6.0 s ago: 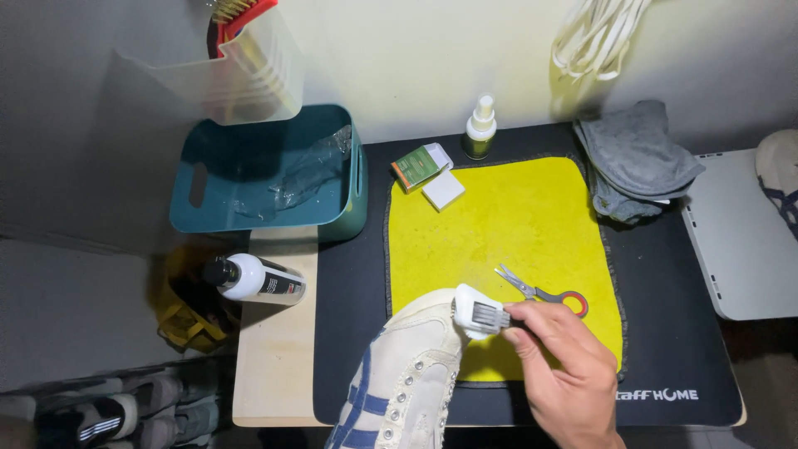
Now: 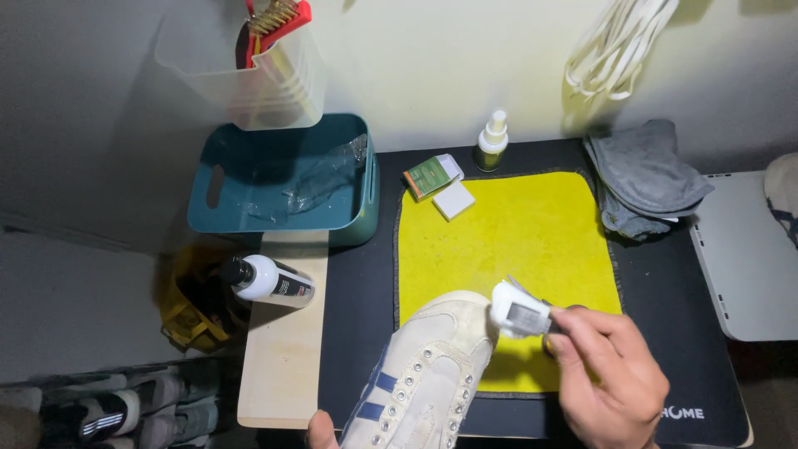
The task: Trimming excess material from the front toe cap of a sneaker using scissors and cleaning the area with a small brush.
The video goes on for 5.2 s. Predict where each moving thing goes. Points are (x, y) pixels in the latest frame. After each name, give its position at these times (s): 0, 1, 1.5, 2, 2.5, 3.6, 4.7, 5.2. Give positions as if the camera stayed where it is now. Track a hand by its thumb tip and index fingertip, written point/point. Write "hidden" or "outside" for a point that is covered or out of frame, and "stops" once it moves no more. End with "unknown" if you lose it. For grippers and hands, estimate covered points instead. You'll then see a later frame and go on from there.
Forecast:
white sneaker with blue stripes: hidden hidden (427, 351) (424, 352) (426, 349) (438, 340) (445, 337) (445, 340)
white-headed brush with black handle: (550, 323) (600, 261) (587, 270) (580, 270) stops
scissors with grey and red handles: hidden (542, 303) (542, 303) (542, 303) (541, 309) (581, 361) (509, 347) (506, 344)
right hand: (554, 330)/(560, 312) (609, 269)/(607, 263) (583, 303)/(595, 284) (554, 335)/(575, 307) (544, 348)/(571, 333) (539, 384)/(530, 367) (509, 381)/(537, 364) (509, 377)/(533, 365)

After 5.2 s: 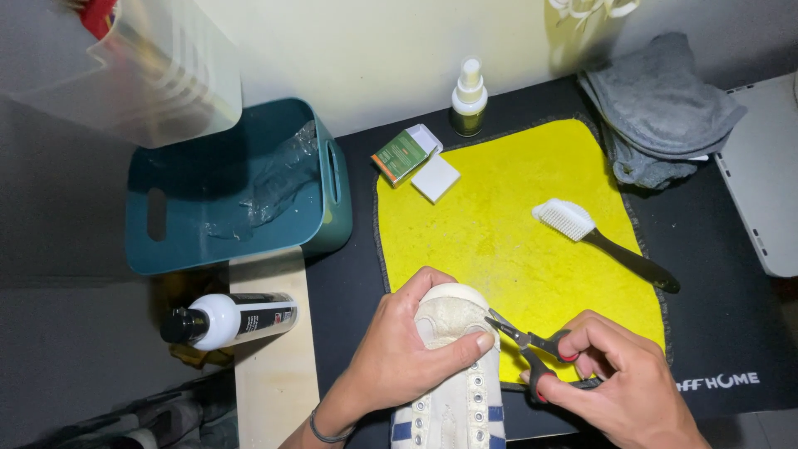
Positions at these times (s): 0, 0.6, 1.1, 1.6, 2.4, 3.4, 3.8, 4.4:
left hand: (490, 340)/(463, 302) (493, 339)/(466, 301) (493, 337)/(465, 303) (498, 341)/(469, 306) (498, 341)/(471, 300) (499, 348)/(473, 303) stops
right hand: (536, 382)/(563, 364) (535, 374)/(557, 362) (535, 373)/(560, 363) (539, 381)/(568, 366) (541, 369)/(574, 363) (554, 375)/(581, 362) (554, 383)/(582, 364) (559, 375)/(595, 359)

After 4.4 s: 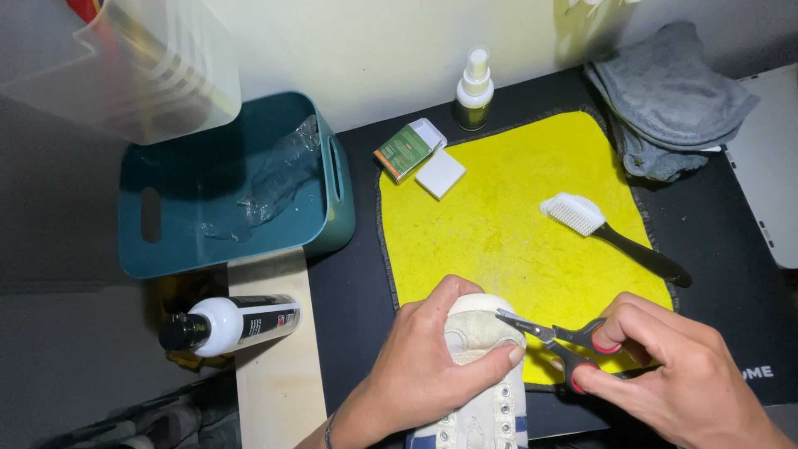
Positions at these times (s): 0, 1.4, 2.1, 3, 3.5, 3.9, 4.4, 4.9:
right hand: (575, 372)/(612, 356) (588, 367)/(625, 346) (589, 361)/(621, 346) (584, 361)/(618, 345) (585, 362)/(620, 342) (583, 359)/(623, 339) (594, 352)/(632, 332) (593, 349)/(635, 332)

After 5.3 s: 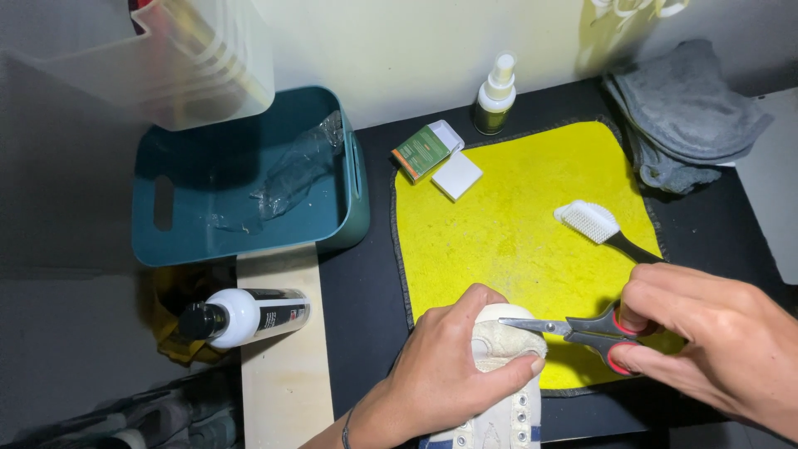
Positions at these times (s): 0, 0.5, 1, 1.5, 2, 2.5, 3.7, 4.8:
scissors with grey and red handles: (569, 329) (565, 327) (557, 324) (589, 326) (556, 371) stops
left hand: (540, 364)/(512, 318) (540, 363)/(512, 317) (543, 362)/(512, 317) (531, 361)/(506, 321) (526, 359)/(501, 320) (522, 345)/(499, 317) stops
right hand: (610, 347)/(648, 336) (607, 347)/(645, 336) (602, 339)/(635, 334) (586, 376)/(634, 347) (548, 407)/(599, 398) (553, 404)/(586, 397) (553, 394)/(590, 402) (553, 393)/(592, 403)

